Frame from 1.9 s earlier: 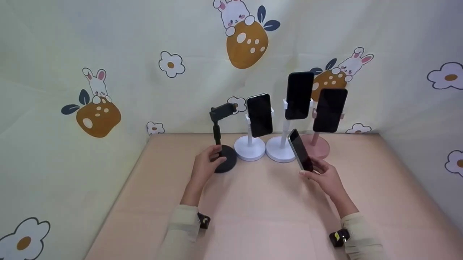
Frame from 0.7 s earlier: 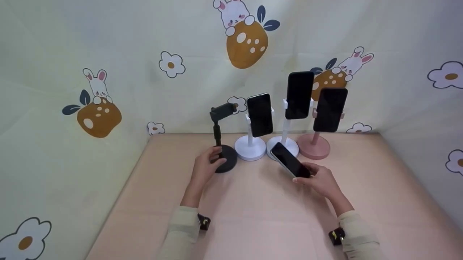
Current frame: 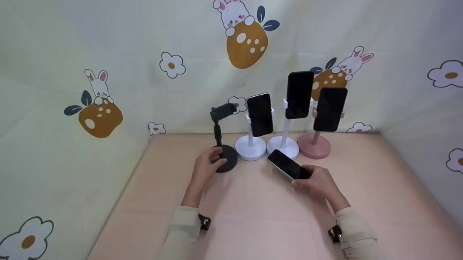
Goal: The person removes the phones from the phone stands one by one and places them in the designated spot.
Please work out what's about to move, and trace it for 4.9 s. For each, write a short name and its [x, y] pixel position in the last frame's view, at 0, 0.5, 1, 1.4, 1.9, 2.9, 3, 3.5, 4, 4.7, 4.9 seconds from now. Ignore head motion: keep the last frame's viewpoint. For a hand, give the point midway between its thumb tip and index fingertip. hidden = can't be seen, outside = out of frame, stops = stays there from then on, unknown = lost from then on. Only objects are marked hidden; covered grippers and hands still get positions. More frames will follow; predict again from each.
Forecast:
silver-edged smartphone: [289, 166] [287, 169] [285, 171] [284, 174] [284, 175] stops
left hand: [221, 156] [221, 156] [221, 157] [220, 157] [220, 158] [222, 157] [223, 157] [228, 153] [234, 150] [242, 144] [244, 138]
right hand: [293, 177] [292, 180] [291, 181] [290, 184] [291, 185] [292, 187] [292, 185] [294, 176] [293, 169] stops

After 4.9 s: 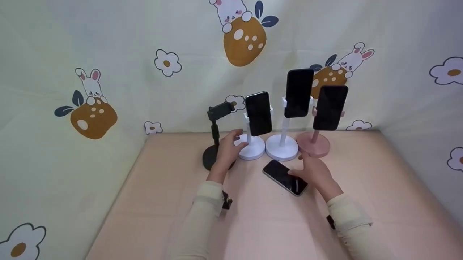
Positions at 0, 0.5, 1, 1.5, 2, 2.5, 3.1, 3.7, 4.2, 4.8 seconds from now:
green-edged smartphone: [258, 114] [258, 114] [258, 114] [262, 118] [263, 115] [265, 116] [268, 122] [267, 132] [267, 137] [265, 141]
short white phone stand: [250, 138] [250, 138] [250, 138] [251, 139] [250, 138] [249, 142] [247, 149] [244, 157] [244, 163] [242, 166]
left hand: [242, 138] [245, 128] [247, 121] [248, 121] [247, 119] [247, 123] [246, 132] [244, 140] [244, 146] [241, 151]

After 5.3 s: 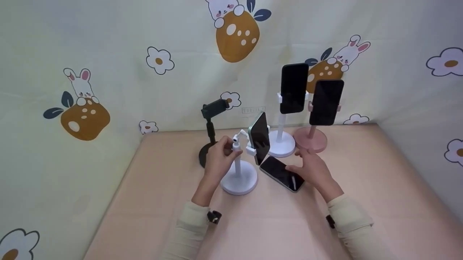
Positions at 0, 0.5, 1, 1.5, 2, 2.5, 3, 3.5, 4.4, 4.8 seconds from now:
left hand: [236, 150] [236, 151] [236, 151] [235, 150] [232, 149] [233, 150] [236, 152] [245, 154] [249, 152] [249, 152]
right hand: [288, 162] [287, 163] [286, 164] [284, 163] [282, 162] [281, 163] [278, 163] [274, 162] [264, 154] [258, 152]

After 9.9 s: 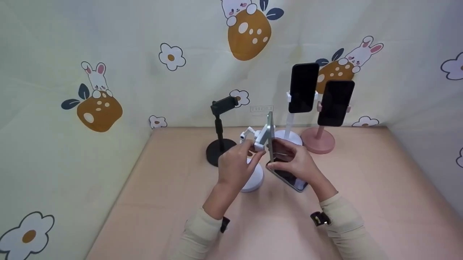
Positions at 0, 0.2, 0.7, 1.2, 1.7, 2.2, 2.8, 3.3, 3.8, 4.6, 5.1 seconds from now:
green-edged smartphone: [271, 137] [272, 137] [272, 137] [273, 138] [275, 139] [276, 140] [276, 140] [276, 141] [276, 142] [278, 143] [280, 145]
left hand: [257, 151] [256, 151] [255, 149] [251, 144] [248, 144] [243, 146] stops
right hand: [267, 153] [268, 153] [269, 153] [270, 153] [272, 154] [273, 155] [274, 156] [274, 156] [274, 157] [275, 159] [277, 160]

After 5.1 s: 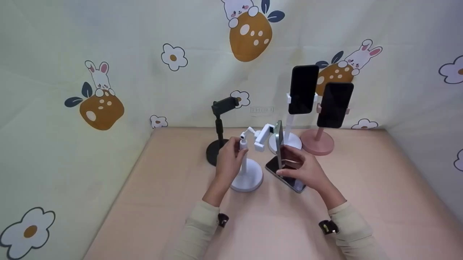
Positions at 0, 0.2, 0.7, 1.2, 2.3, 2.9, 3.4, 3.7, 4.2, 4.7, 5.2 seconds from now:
green-edged smartphone: [279, 145] [281, 146] [283, 147] [285, 148] [290, 150] [294, 150] [297, 151] [298, 152] [300, 152] stops
short white phone stand: [245, 163] [245, 163] [244, 163] [244, 163] [248, 158] [251, 150] [254, 142] [253, 141] stops
left hand: [242, 147] [243, 147] [242, 147] [243, 147] [247, 142] [250, 134] [252, 127] stops
right hand: [277, 160] [278, 161] [280, 161] [282, 162] [286, 163] [291, 164] [294, 165] [295, 166] [297, 166] stops

